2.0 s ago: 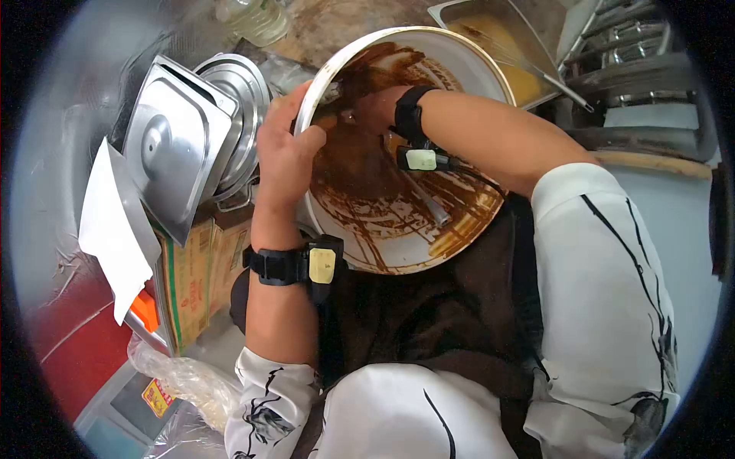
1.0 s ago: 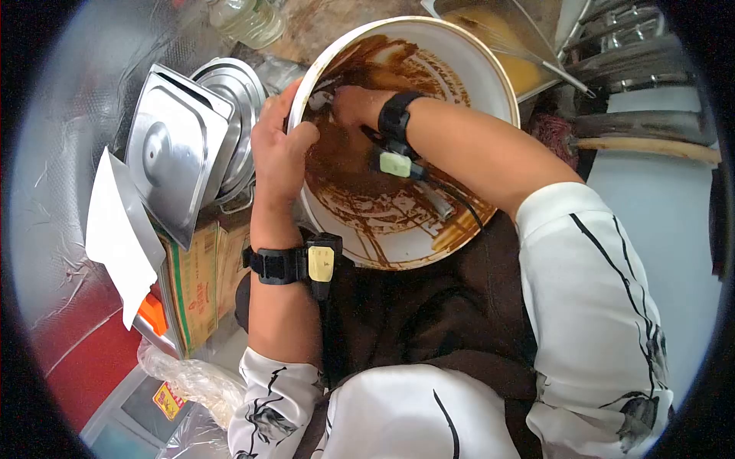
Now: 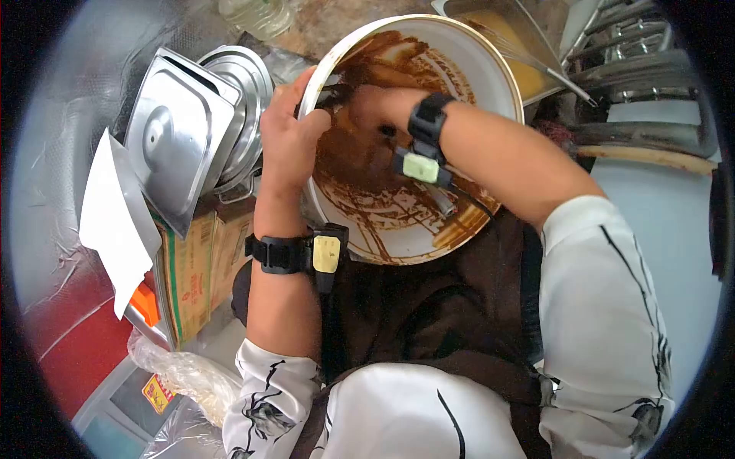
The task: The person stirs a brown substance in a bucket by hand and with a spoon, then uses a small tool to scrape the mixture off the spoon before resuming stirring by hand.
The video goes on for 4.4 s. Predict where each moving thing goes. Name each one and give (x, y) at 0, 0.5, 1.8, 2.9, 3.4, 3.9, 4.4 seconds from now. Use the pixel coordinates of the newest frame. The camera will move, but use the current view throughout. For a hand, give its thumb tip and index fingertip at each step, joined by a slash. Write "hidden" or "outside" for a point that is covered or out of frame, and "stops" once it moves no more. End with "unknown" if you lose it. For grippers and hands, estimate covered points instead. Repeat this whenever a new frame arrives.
black-handled spoon: (338, 96) (321, 103) (334, 90) (332, 132) (321, 134) (328, 146) (340, 163)
right hand: (362, 127)/(359, 120) (351, 133)/(354, 119) (352, 127)/(351, 124) (381, 159)/(373, 157) (323, 153)/(328, 143) (350, 168)/(360, 163) (396, 164)/(395, 161)

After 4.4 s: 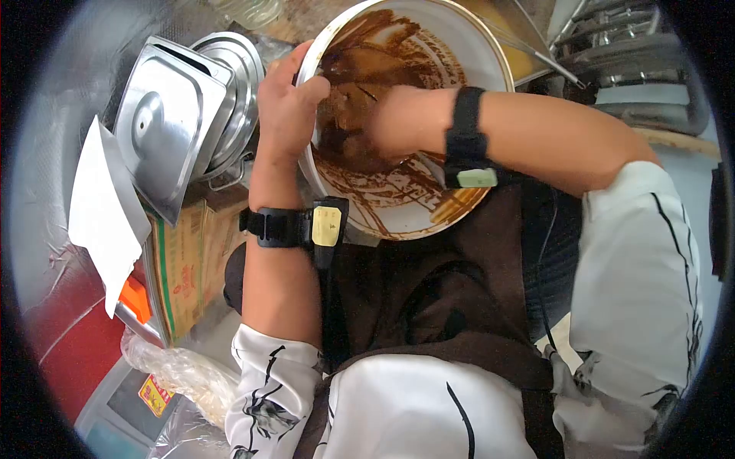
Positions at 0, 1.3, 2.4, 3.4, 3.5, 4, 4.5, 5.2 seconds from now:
black-handled spoon: (333, 140) (336, 137) hidden (362, 146) (366, 144) (347, 164) (334, 138) hidden
left hand: (321, 84)/(318, 47) (316, 84)/(312, 47) (317, 83)/(313, 50) (317, 81)/(311, 48) (312, 85)/(312, 47) (317, 80)/(313, 47) (317, 87)/(312, 51) (308, 123)/(304, 71)
right hand: (390, 139)/(389, 137) (389, 144)/(384, 141) (327, 160)/(330, 158) (400, 153)/(397, 149) (394, 149)/(390, 144) (393, 173)/(391, 170) (329, 135)/(330, 126) (370, 99)/(365, 81)

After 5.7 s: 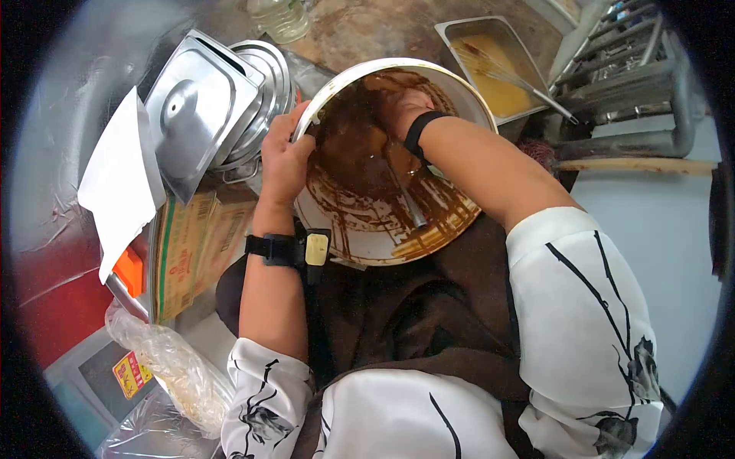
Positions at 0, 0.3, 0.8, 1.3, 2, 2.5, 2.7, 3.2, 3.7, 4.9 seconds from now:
white plastic bucket: (394, 162) (398, 162) (399, 157) (401, 161) (401, 157) (406, 157) (409, 163) (405, 159) (400, 154) (402, 150)
black-handled spoon: hidden hidden hidden hidden hidden (399, 109) (401, 114) (405, 126) (395, 110) (434, 171)
left hand: (307, 142)/(311, 109) (310, 141)/(313, 106) (312, 147)/(313, 109) (315, 148)/(318, 109) (313, 146)/(312, 111) (322, 142)/(322, 106) (327, 144)/(328, 107) (318, 141)/(317, 105) (311, 140)/(311, 105) (313, 135)/(311, 101)
right hand: (401, 130)/(397, 115) (408, 126)/(407, 116) (400, 132)/(397, 117) (407, 125)/(404, 125) (417, 141)/(410, 136) (416, 123)/(412, 118) (418, 133)/(409, 124) (432, 143)/(428, 142) (422, 126)/(421, 123) (429, 167)/(426, 167)

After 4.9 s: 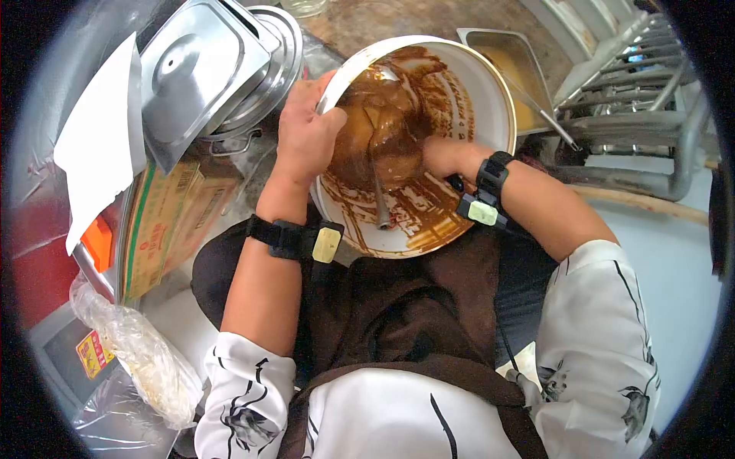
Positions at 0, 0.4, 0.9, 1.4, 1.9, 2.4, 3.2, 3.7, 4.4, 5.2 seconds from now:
white plastic bucket: (413, 147) (413, 145) (412, 145) (409, 143) (371, 120) stops
long metal ladle with red string: (377, 178) (377, 178) (377, 178) (377, 178) (377, 178) (393, 150) (374, 105) (382, 115) (363, 131) (325, 139)
black-handled spoon: (442, 173) (423, 125) (404, 93) (418, 111) (405, 107) (407, 102) (410, 101) (415, 97) (415, 99) (384, 86)
left hand: (335, 113)/(340, 75) (336, 110)/(341, 75) (337, 113)/(343, 73) (332, 107)/(335, 70) (359, 107)/(362, 47) (415, 204)/(413, 200) (357, 103)/(354, 93) (371, 124)/(360, 128) (365, 158)/(344, 154) (317, 159)/(304, 163)
right hand: (438, 169)/(433, 167) (447, 138)/(446, 133) (422, 113)/(420, 111) (433, 134)/(431, 132) (431, 122)/(430, 122) (435, 127)/(430, 125) (428, 124)/(426, 125) (436, 124)/(432, 121) (428, 126)/(430, 122) (421, 110)/(417, 108)

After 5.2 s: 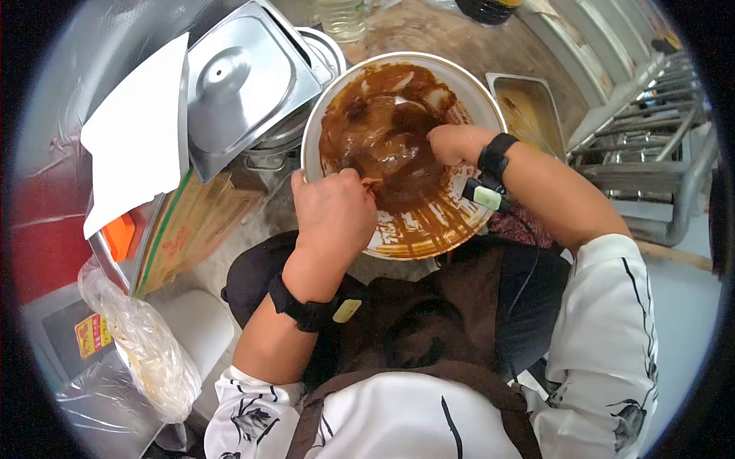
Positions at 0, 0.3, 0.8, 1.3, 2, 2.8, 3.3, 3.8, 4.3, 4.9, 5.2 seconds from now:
long metal ladle with red string: (372, 178) (360, 172) (363, 164) (366, 167) (354, 174) (353, 173) (356, 172) (357, 175) (359, 179) (350, 179) (353, 179)
black-handled spoon: (418, 126) (396, 105) (394, 116) (419, 151) (400, 109) (397, 104) (400, 107) (407, 112) (422, 101) (411, 105) (420, 104)
left hand: (363, 195)/(351, 196) (350, 183)/(341, 185) (353, 186)/(349, 182) (355, 190)/(350, 188) (365, 201)/(363, 199) (370, 203)/(368, 202) (369, 203)/(365, 203) (370, 204)/(367, 206) (373, 207)/(367, 211) (369, 206)/(366, 208) (377, 206)/(373, 209)
right hand: (449, 153)/(445, 150) (427, 122)/(425, 120) (442, 138)/(435, 136) (443, 156)/(440, 157) (426, 127)/(425, 116) (406, 120)/(408, 116) (407, 123)/(409, 122) (421, 123)/(421, 123) (422, 123)/(424, 122) (405, 115)/(390, 113) (426, 117)/(423, 109)

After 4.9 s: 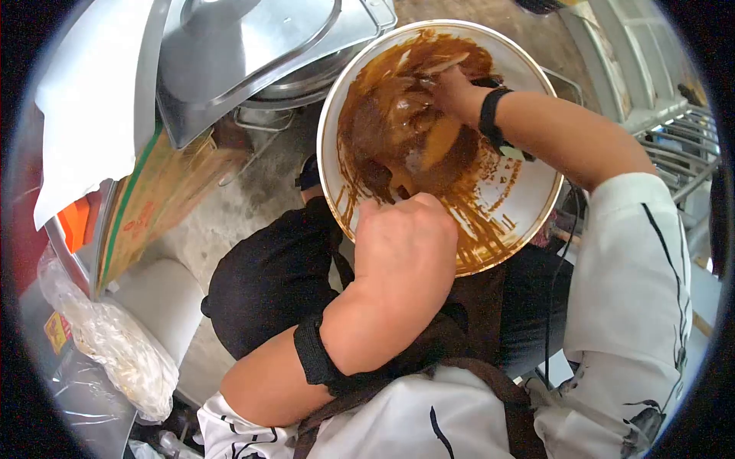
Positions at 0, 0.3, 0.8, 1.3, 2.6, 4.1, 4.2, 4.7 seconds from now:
long metal ladle with red string: (401, 185) (406, 186) (397, 185) (386, 188) (393, 188) (405, 186) (400, 181) (395, 171)
black-handled spoon: (448, 84) (465, 87) (450, 89) (441, 103) (452, 106) (462, 105) (467, 110) (456, 125)
left hand: (423, 228)/(418, 229) (435, 230)/(429, 233) (422, 230)/(417, 231) (417, 229)/(407, 235) (420, 227)/(406, 233) (399, 201)/(374, 207) (390, 198)/(375, 207) (396, 189)/(358, 201)
right hand: (439, 93)/(420, 87) (470, 103)/(466, 93) (451, 112)/(450, 108) (464, 119)/(466, 115) (477, 134)/(478, 131) (463, 131)/(464, 128) (468, 131)/(468, 130) (480, 143)/(484, 144)

